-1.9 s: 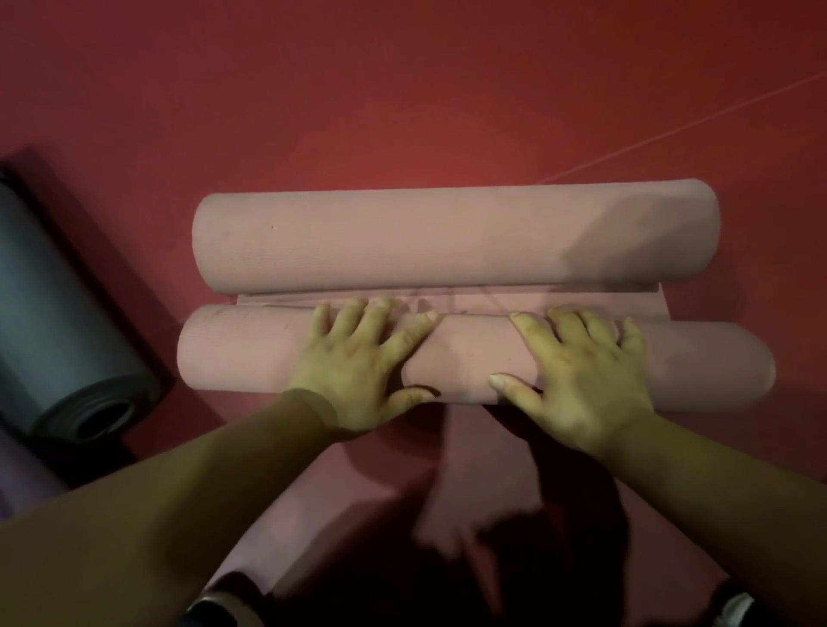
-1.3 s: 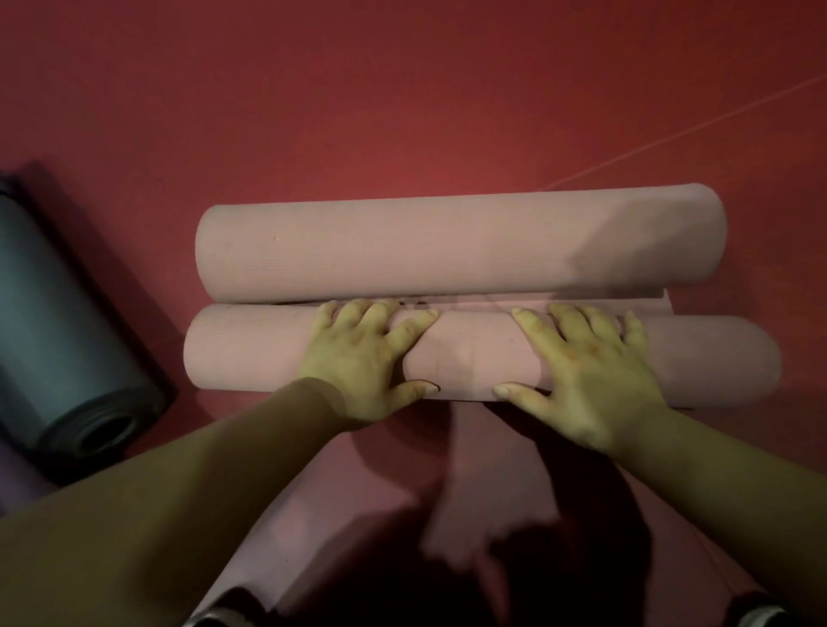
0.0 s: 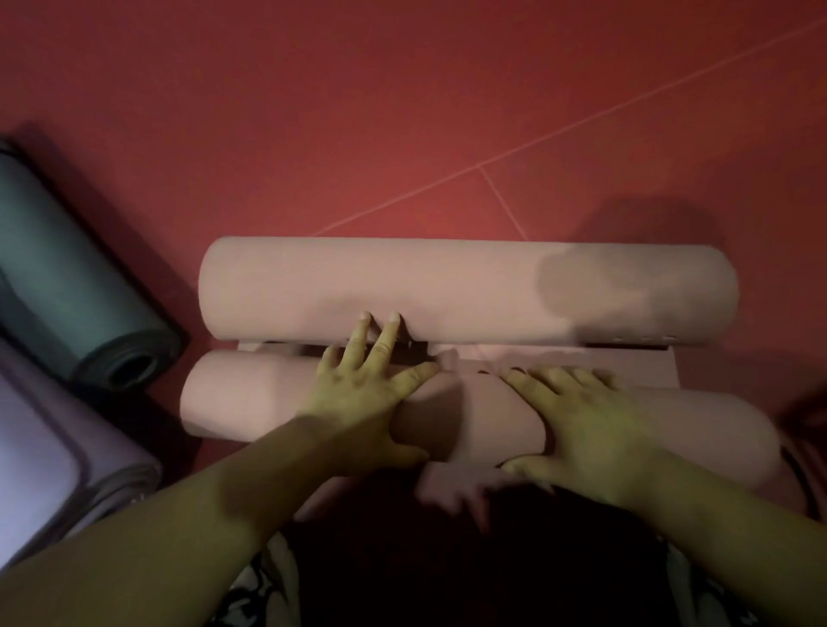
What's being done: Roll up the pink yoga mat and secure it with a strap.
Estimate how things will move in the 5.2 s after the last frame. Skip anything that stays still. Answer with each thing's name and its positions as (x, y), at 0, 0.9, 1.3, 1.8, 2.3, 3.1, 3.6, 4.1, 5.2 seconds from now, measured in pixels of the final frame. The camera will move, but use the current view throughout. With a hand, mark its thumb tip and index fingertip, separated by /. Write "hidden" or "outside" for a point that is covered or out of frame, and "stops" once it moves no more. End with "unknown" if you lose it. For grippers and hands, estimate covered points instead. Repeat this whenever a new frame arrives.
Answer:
pink yoga mat: (472, 388) (473, 368) (473, 363) (472, 353) (472, 342) (475, 329) (476, 320) (474, 311) (474, 290)
left hand: (424, 456)/(437, 354) (443, 375)/(421, 299) (442, 362)/(420, 288) (437, 360)/(416, 294) (442, 329)/(414, 260) (448, 319)/(422, 251) (444, 294)/(419, 230) (445, 302)/(430, 242) (444, 273)/(426, 221)
right hand: (505, 470)/(511, 384) (500, 377)/(516, 322) (483, 375)/(507, 326) (485, 347)/(511, 302) (486, 348)/(509, 301) (488, 309)/(516, 259) (488, 313)/(510, 266) (487, 295)/(512, 249) (494, 265)/(519, 225)

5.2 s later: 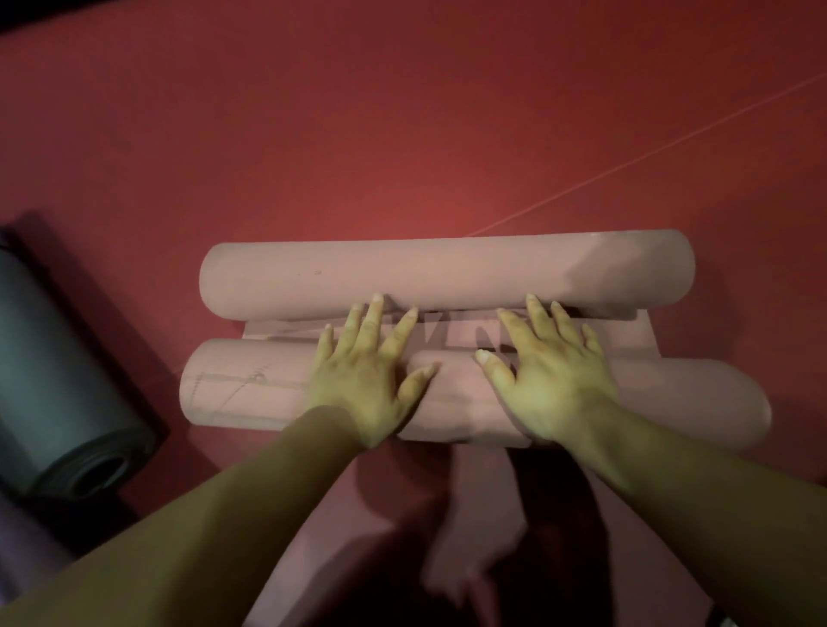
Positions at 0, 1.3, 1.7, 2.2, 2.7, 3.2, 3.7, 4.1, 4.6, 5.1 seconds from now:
pink yoga mat: (463, 378) (463, 358) (464, 366) (480, 499) (481, 496) (484, 487) (485, 469) (488, 464) (486, 445) (484, 433)
left hand: (429, 364)/(410, 306) (413, 421)/(424, 312) (414, 423)/(430, 326) (430, 576)/(441, 442) (455, 534)/(439, 416) (441, 479)/(415, 388) (440, 444)/(409, 359) (433, 452)/(409, 372) (442, 414)/(406, 341) (438, 384)/(406, 320)
right hand: (482, 351)/(505, 305) (487, 425)/(490, 316) (487, 424)/(486, 336) (525, 585)/(503, 458) (496, 487)/(509, 411) (499, 463)/(515, 385) (489, 459)/(511, 393) (495, 438)/(518, 381) (513, 407)/(527, 361) (487, 406)/(508, 343)

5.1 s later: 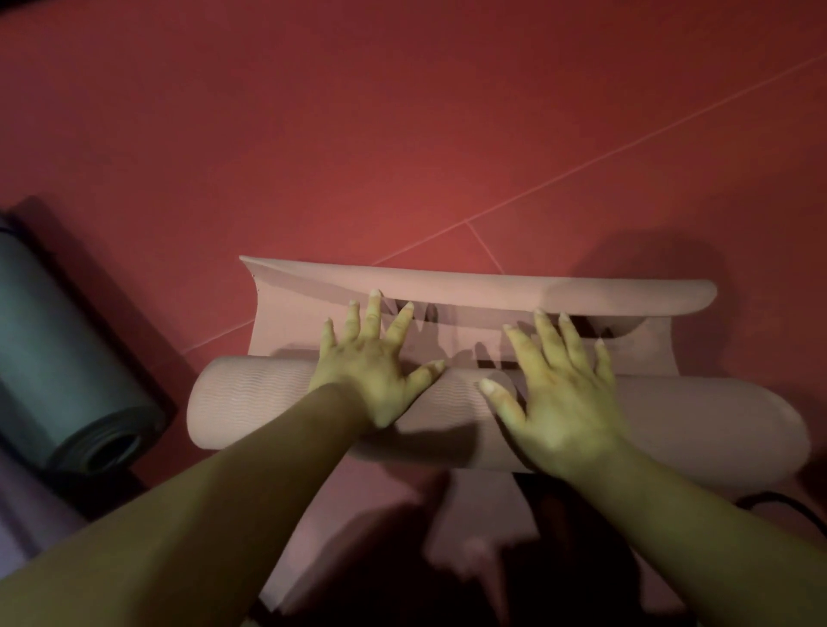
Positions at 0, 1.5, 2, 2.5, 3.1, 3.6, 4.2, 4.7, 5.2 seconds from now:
pink yoga mat: (485, 408) (482, 378) (484, 371) (482, 361) (480, 354) (479, 341) (479, 339) (480, 337) (487, 500)
left hand: (440, 361)/(408, 300) (441, 331)/(412, 265) (439, 327)/(412, 267) (439, 310)/(407, 252) (440, 327)/(411, 266) (442, 296)/(409, 243) (429, 394)/(435, 285) (426, 379)/(443, 285) (423, 557)/(444, 432)
right hand: (488, 381)/(509, 322) (483, 324)/(517, 267) (488, 313)/(517, 256) (484, 332)/(507, 276) (482, 312)/(510, 254) (489, 309)/(509, 258) (483, 380)/(486, 288) (494, 386)/(479, 294) (519, 570)/(476, 447)

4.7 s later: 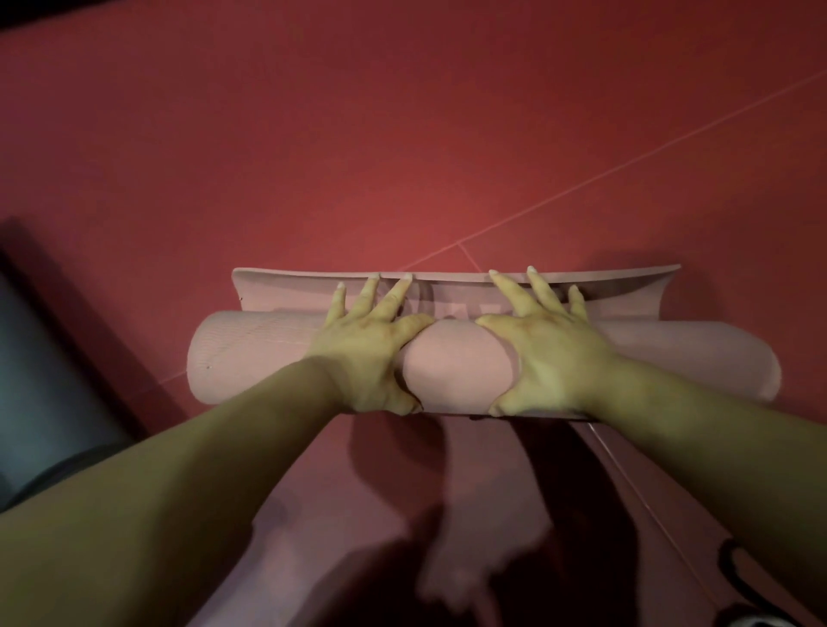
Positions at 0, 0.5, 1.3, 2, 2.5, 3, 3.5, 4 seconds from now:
pink yoga mat: (476, 365) (487, 545) (486, 526) (489, 485) (493, 510) (494, 590) (471, 597) (495, 623)
left hand: (419, 410)/(436, 311) (419, 612)/(439, 468) (451, 507)/(436, 404) (427, 394)/(405, 360) (421, 429)/(405, 389) (366, 508)/(352, 459) (227, 522)/(168, 487) (269, 475)/(206, 419)
right hand: (491, 418)/(474, 319) (524, 626)/(473, 485) (488, 490)/(494, 423) (491, 414)/(491, 364) (484, 461)/(487, 391) (468, 622)/(464, 491) (340, 567)/(351, 475) (338, 527)/(351, 431)

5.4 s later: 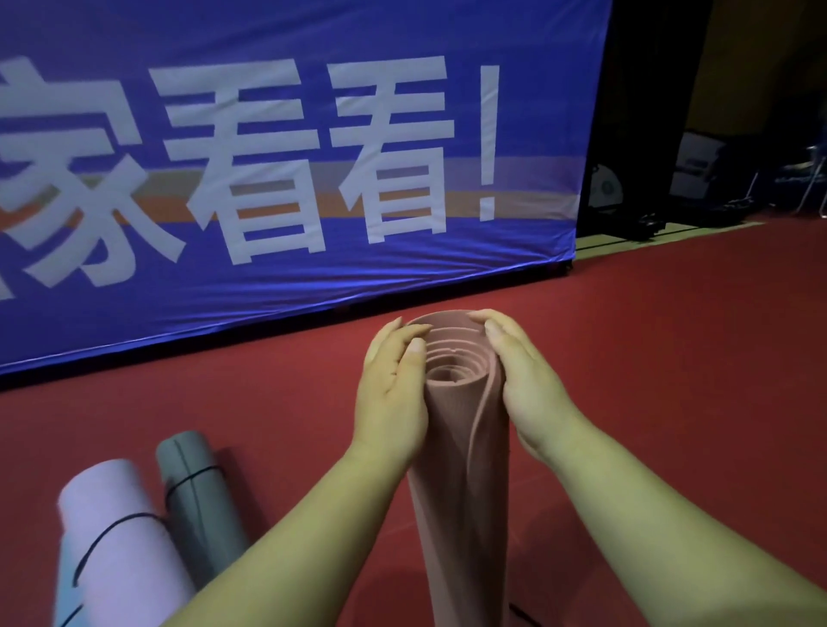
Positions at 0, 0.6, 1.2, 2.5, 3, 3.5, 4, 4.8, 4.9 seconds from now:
pink yoga mat: (461, 472) (442, 475) (362, 463) (489, 483) (490, 482) (442, 476) (434, 544) (412, 525) (412, 522)
black elastic loop strap: (523, 614) (523, 614) (523, 614) outside outside (567, 450) (491, 426) (387, 364) (384, 362)
left hand: (417, 343)/(437, 332) (386, 357)/(413, 349) (418, 427)/(393, 370) (572, 525)/(581, 445) (572, 524)/(583, 446) (485, 464)/(473, 365) (468, 495)/(411, 366) (366, 363)/(370, 331) (369, 364)/(379, 335)
right hand: (483, 327)/(467, 321) (452, 350)/(443, 337) (420, 362)/(413, 337) outside outside (559, 440)/(552, 429) (495, 375)/(489, 371) (433, 378)/(427, 375) (430, 373)/(421, 370)

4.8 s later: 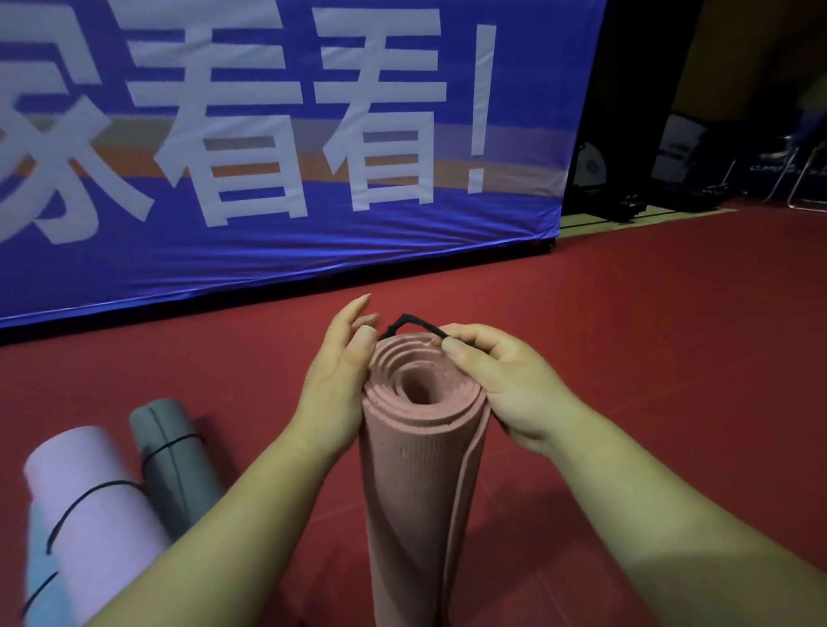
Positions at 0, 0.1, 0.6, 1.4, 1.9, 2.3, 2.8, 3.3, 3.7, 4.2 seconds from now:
pink yoga mat: (417, 491) (417, 488) (419, 477) (433, 459) (411, 445) (408, 444) (396, 439) (373, 429) (363, 427) (375, 428)
black elastic loop strap: (413, 323) (410, 322) (411, 327) (437, 329) (423, 339) (416, 344) (394, 412) (369, 422) (363, 435) (375, 437)
left hand: (374, 327)/(373, 295) (376, 328)/(381, 300) (373, 331)/(378, 312) (468, 421)/(415, 306) (421, 382)/(366, 308) (407, 406)/(361, 307) (393, 428)/(322, 347) (367, 434)/(318, 377) (363, 439)/(317, 391) (360, 438)/(329, 386)
right hand: (438, 345)/(432, 342) (437, 339)/(426, 337) (435, 341)/(433, 341) (480, 321)/(481, 323) (470, 333)/(479, 344) (471, 347)/(468, 336) (430, 373)/(442, 367) (402, 399)/(416, 390) (398, 418)/(411, 402) (392, 402)/(424, 361)

